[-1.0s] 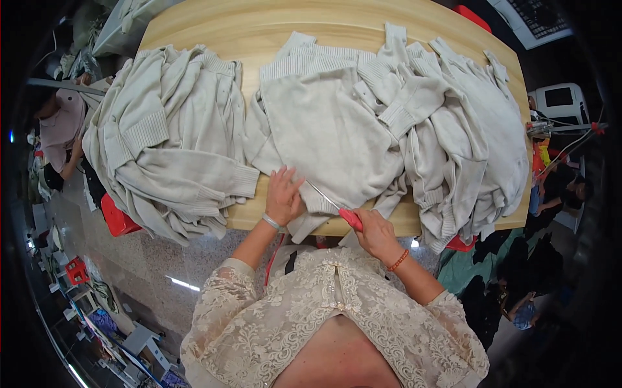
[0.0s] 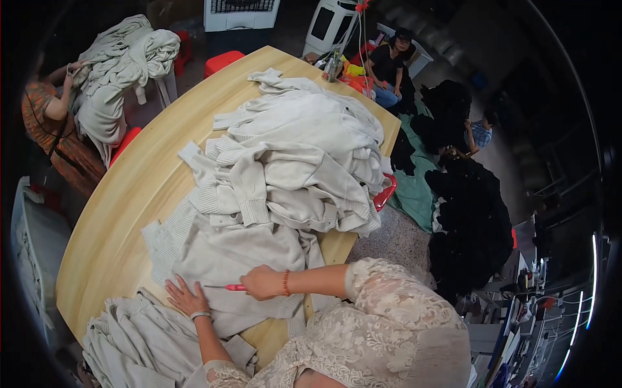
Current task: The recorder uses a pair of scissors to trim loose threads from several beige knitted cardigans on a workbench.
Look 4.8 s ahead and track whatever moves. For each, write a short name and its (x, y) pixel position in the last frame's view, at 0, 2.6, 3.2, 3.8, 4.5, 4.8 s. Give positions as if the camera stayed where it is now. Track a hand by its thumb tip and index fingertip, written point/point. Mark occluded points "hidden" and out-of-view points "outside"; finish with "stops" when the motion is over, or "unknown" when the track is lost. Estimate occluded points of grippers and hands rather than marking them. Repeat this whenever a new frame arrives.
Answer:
red air blow gun with metal nozzle: (235, 287) (313, 239) (333, 211) (285, 257) (302, 270) (305, 270)
beige knitted cardigan: (236, 270) (168, 368) (162, 352) stops
beige knitted cardigan: (282, 184) (282, 184) (297, 195) (280, 211) (247, 252) (246, 246)
left hand: (196, 284)/(176, 275) (119, 386)/outside (238, 208)/(214, 193) (147, 215)/(149, 210) (216, 233)/(201, 206) (265, 285)/(259, 269)
right hand: (251, 294)/(253, 286) (316, 244)/(315, 233) (326, 231)/(340, 208) (305, 263)/(302, 251) (309, 281)/(306, 276) (314, 279)/(309, 274)

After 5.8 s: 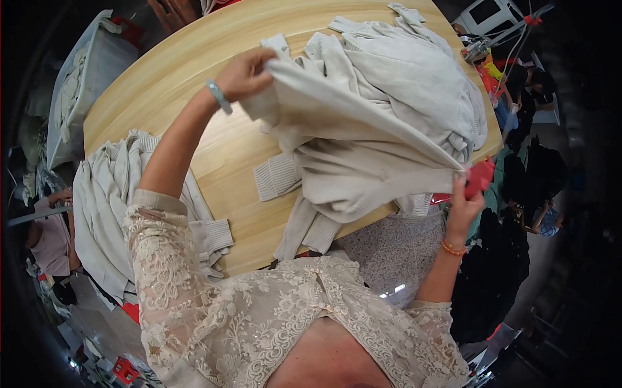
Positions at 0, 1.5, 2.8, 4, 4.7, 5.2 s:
red air blow gun with metal nozzle: (478, 178) (250, 175) (283, 187) (285, 191) (307, 194) (315, 203)
beige knitted cardigan: (355, 145) (280, 150) stops
left hand: (267, 77)/(275, 68) (233, 155)/(217, 141) (246, 174)/(230, 156) (246, 167)/(236, 148) outside (298, 226)/(289, 206)
right hand: (453, 177)/(456, 169) (258, 184)/(260, 173) (291, 195)/(289, 183) (293, 199)/(296, 191) (314, 203)/(313, 192) (326, 212)/(323, 201)

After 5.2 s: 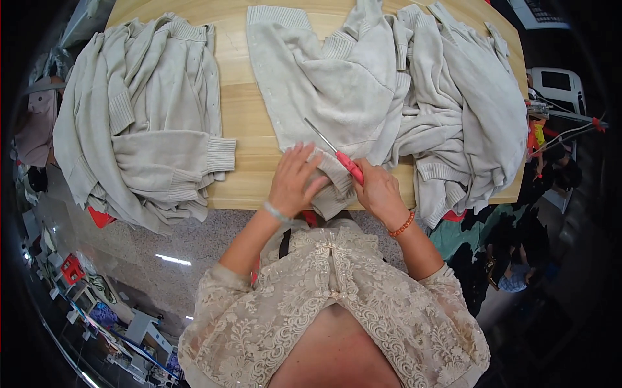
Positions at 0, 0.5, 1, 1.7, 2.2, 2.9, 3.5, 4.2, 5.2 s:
red air blow gun with metal nozzle: (348, 164) (317, 149) (348, 201) (388, 180) (401, 183) (354, 140) (303, 95) (355, 186) (379, 156)
beige knitted cardigan: (330, 92) (330, 92) (330, 92) (321, 101) (318, 82) (245, 90) (260, 98) (289, 96) (288, 88)
left hand: (320, 180)/(321, 155) (309, 171)/(312, 153) (301, 169)/(310, 153) (211, 125)/(213, 112) (371, 134)/(375, 97) (220, 133)/(217, 134) (234, 60)/(233, 55) (347, 41)/(339, 16) (352, 72)/(359, 52)
right hand: (355, 178)/(357, 166) (327, 161)/(333, 157) (356, 211)/(363, 205) (390, 187)/(395, 174) (395, 190)/(400, 196) (351, 152)/(356, 153) (295, 120)/(307, 115) (341, 199)/(348, 199) (383, 166)/(389, 153)

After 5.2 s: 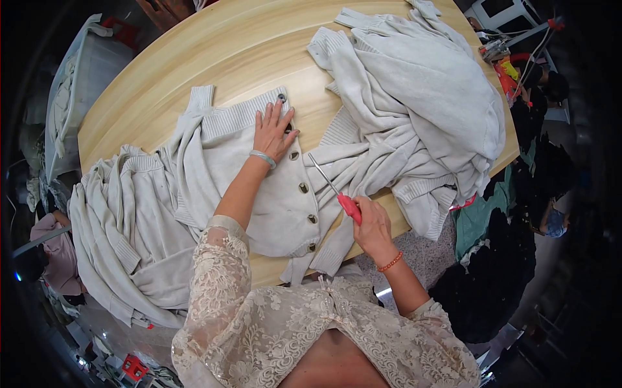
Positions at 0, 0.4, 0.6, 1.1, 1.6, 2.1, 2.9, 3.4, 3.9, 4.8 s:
red air blow gun with metal nozzle: (349, 207) (316, 131) (320, 149) (331, 179) (321, 188) (318, 189) (318, 188) (317, 188) (301, 193) (272, 200)
left hand: (296, 131)/(292, 108) (300, 130)/(296, 108) (299, 130)/(296, 108) (295, 126)/(293, 105) (285, 90)/(273, 94) (276, 90)/(275, 92) (269, 89)/(268, 91) (281, 90)/(278, 91) (275, 90)/(274, 95) (241, 93)/(244, 95)
right hand: (357, 213)/(357, 200) (321, 146)/(328, 141) (324, 163)/(332, 158) (336, 189)/(340, 181) (332, 196)/(331, 189) stops

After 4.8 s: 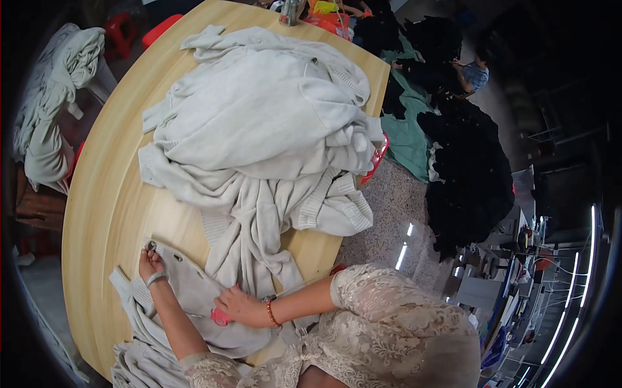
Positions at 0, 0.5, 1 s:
beige knitted cardigan: (194, 308) (200, 309) (201, 323)
left hand: (141, 248)/(144, 247) (154, 251)/(157, 252) (171, 260)/(174, 263)
right hand: (230, 309)/(220, 298) (188, 266)/(176, 246) (190, 267)/(178, 259)

